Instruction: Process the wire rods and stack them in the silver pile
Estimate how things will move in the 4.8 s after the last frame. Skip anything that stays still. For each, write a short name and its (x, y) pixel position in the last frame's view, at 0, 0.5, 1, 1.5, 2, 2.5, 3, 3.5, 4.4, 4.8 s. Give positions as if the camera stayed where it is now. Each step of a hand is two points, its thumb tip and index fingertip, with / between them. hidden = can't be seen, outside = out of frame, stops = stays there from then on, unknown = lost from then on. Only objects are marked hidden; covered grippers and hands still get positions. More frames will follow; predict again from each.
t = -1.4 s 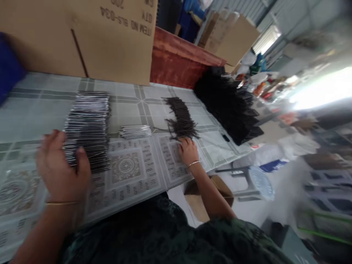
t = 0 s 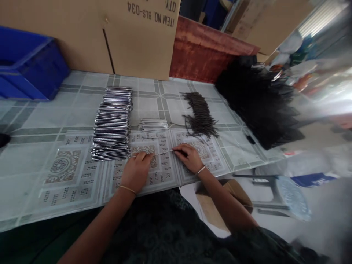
thin silver rod: (157, 153) (157, 153) (157, 154) (156, 154) (157, 154) (134, 149) hidden hidden hidden hidden
thin black sleeve: (180, 153) (180, 151) (180, 152) (179, 152) (179, 153) (141, 150) hidden hidden hidden hidden
left hand: (148, 161)/(152, 156) (149, 160)/(153, 156) (149, 160)/(154, 155) (149, 161)/(153, 155) (150, 161)/(154, 155) (130, 154)/(130, 144) (88, 147)/(79, 138) (96, 147)/(77, 136) (148, 148)/(151, 147) (150, 153)/(154, 148)
right hand: (176, 152)/(173, 150) (174, 151)/(171, 150) (174, 152)/(171, 151) (174, 152)/(171, 151) (172, 154)/(169, 152) (134, 149)/(136, 149) (100, 148)/(100, 131) (120, 146)/(122, 125) (178, 144)/(174, 141) (172, 150)/(170, 147)

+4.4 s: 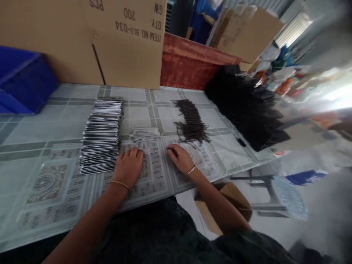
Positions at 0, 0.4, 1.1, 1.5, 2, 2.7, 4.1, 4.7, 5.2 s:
thin silver rod: hidden (148, 157) (149, 157) (150, 158) (130, 160) hidden hidden hidden hidden
thin black sleeve: (173, 150) (170, 157) (170, 156) (168, 158) (135, 160) hidden hidden hidden hidden
thin silver rod: hidden hidden hidden hidden hidden hidden hidden (154, 138) (170, 150)
left hand: (139, 157)/(143, 155) (141, 162)/(145, 157) (141, 163)/(146, 157) (142, 164)/(147, 158) (121, 158)/(119, 149) (88, 160)/(78, 150) (143, 142)/(144, 143) (147, 149)/(151, 142) (170, 155)/(170, 155)
right hand: (169, 151)/(165, 149) (164, 157)/(162, 155) (164, 158)/(162, 156) (162, 159)/(159, 158) (130, 162)/(130, 161) (89, 156)/(82, 150) (194, 132)/(191, 124) (191, 134)/(188, 131) (175, 153)/(172, 152)

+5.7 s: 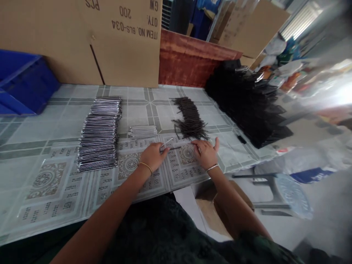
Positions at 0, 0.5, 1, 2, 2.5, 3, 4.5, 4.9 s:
thin silver rod: (166, 144) (147, 161) (131, 156) (140, 160) (136, 161) (131, 164) hidden hidden
thin black sleeve: (178, 147) (173, 158) (173, 151) (163, 163) (157, 163) (137, 164) hidden hidden
left hand: (168, 148)/(164, 146) (141, 167)/(143, 162) (140, 161)/(143, 158) (143, 160)/(142, 158) (144, 161)/(145, 158) (126, 161)/(137, 158) (135, 152)/(142, 140) (138, 142)/(143, 143)
right hand: (195, 145)/(191, 143) (160, 166)/(156, 165) (168, 148)/(164, 146) (156, 164)/(153, 162) (151, 164)/(148, 162) (133, 166)/(131, 165) (175, 138)/(172, 136) (174, 138)/(172, 134)

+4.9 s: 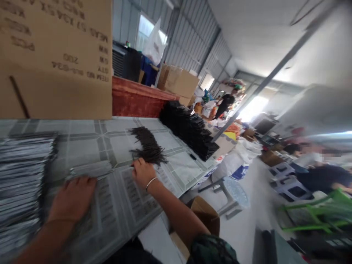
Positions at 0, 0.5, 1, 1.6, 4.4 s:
thin black sleeve: (134, 166) (128, 187) (122, 188) (120, 191) hidden
left hand: (87, 184)/(94, 184) (93, 203)/(99, 197) (92, 202)/(100, 196) (86, 207)/(104, 195) (14, 214)/(15, 197)
right hand: (134, 169)/(131, 166) (122, 189)/(117, 187) (114, 191)/(110, 190) (115, 194)/(108, 193) unknown

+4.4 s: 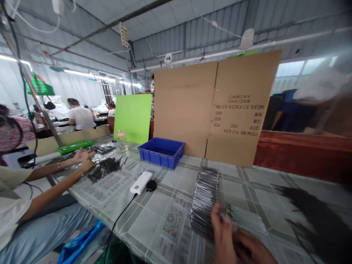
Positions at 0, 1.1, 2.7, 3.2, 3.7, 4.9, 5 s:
thin black sleeve: hidden hidden hidden hidden (298, 232) (239, 248) (238, 248)
left hand: (224, 218)/(215, 204) (202, 204)/(194, 195) unknown

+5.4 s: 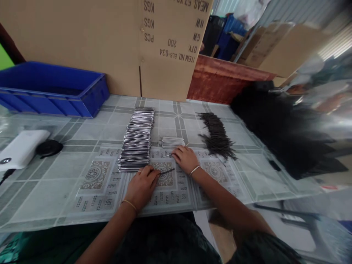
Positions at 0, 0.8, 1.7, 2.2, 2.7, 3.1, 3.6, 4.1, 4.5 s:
thin silver rod: hidden (167, 166) (150, 171) (169, 170) (170, 172) (169, 172) (169, 174) (152, 172) hidden
thin black sleeve: (165, 172) (164, 171) (180, 169) (189, 168) (192, 170) (191, 171) (190, 174) (160, 173) hidden
left hand: (157, 175)/(160, 173) (161, 175)/(161, 165) unknown
right hand: (173, 155)/(171, 154) (173, 168)/(170, 161) (158, 175)/(157, 172) (182, 169)/(178, 165) (185, 170)/(181, 168) (185, 172)/(181, 169) (183, 174)/(178, 171) (153, 174)/(153, 173) (121, 159)/(122, 155)

